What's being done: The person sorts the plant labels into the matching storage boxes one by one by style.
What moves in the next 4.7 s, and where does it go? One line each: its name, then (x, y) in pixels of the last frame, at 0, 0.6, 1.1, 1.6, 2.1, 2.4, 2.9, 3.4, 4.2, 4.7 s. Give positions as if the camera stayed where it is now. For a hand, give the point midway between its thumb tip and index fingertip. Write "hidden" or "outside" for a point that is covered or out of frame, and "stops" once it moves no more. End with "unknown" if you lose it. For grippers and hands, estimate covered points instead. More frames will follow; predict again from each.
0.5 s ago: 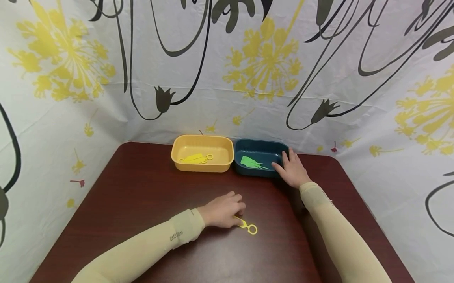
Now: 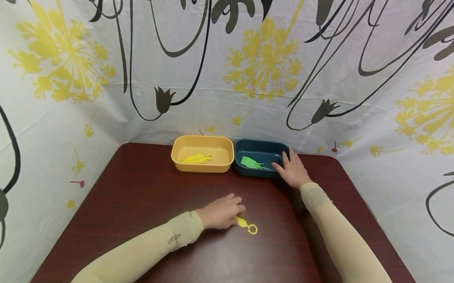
yellow plant label with ring end: (242, 222) (242, 223) (242, 223) (243, 224) (244, 218) (244, 212) (241, 198) (234, 178) (219, 160) (212, 154)
left hand: (244, 222) (243, 222) (243, 223) (243, 224) (244, 217) (244, 211) (241, 198) (235, 179) (221, 161) (214, 155)

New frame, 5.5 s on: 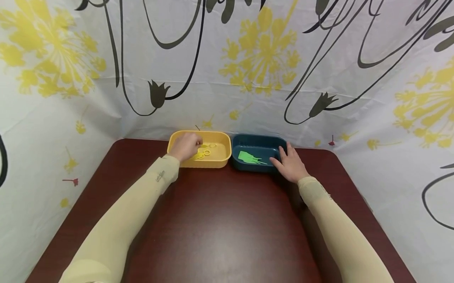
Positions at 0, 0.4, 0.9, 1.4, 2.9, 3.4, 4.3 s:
yellow plant label with ring end: (204, 146) (202, 149) (201, 148) (200, 154) (196, 152) stops
left hand: (205, 146) (199, 148) (197, 146) (195, 150) (197, 145) (197, 147) (202, 164)

